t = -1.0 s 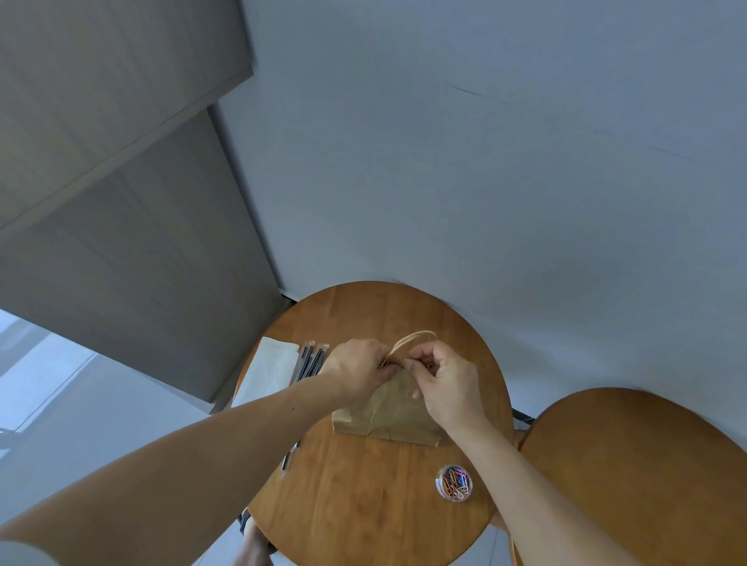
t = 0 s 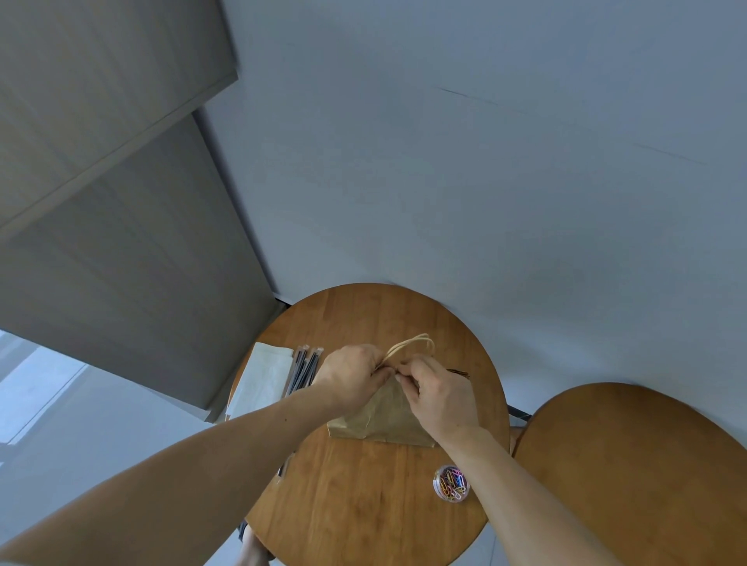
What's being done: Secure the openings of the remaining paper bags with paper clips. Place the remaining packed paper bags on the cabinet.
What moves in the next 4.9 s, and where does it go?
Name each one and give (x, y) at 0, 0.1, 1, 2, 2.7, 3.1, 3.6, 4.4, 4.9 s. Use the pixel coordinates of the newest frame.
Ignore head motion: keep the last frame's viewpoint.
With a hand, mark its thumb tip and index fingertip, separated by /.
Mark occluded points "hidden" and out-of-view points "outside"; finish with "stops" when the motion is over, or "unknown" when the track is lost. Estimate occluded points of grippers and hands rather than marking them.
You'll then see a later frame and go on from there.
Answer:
brown paper bag with handles: (386, 411) (387, 410) (391, 402) (136, 256) hidden outside outside outside outside
green paper clip: (396, 371) (395, 372) (400, 371) (68, 44) hidden hidden outside outside outside
left hand: (389, 366)/(380, 375) (387, 365)/(377, 375) (331, 378)/(335, 378) outside unknown
right hand: (401, 373)/(408, 375) (399, 376)/(403, 372) (444, 382)/(444, 386) (269, 104)/(266, 127) unknown

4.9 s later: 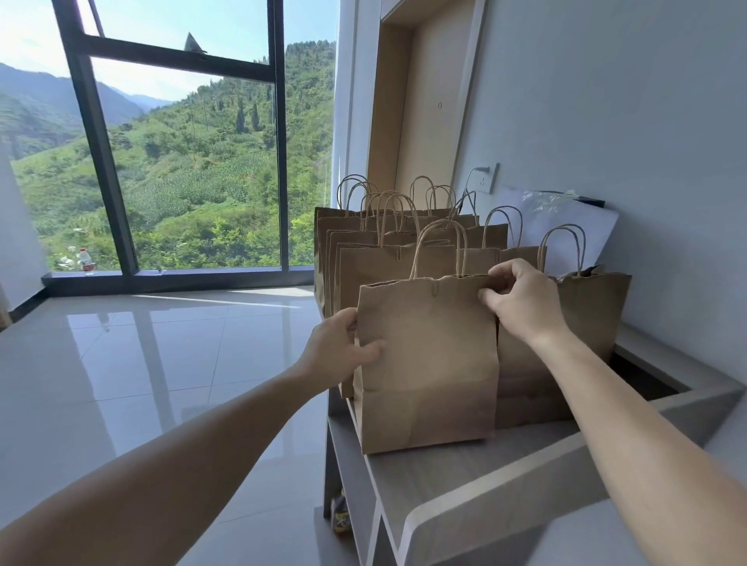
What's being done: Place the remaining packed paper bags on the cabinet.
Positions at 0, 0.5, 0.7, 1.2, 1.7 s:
left hand: (380, 346)/(376, 326) (399, 384)/(371, 329) (401, 382)/(372, 325) (394, 376)/(371, 324) (369, 363)/(350, 332)
right hand: (481, 290)/(488, 276) (442, 442)/(466, 440) (441, 429)/(449, 412) (430, 443)/(438, 424) (410, 406)/(429, 373)

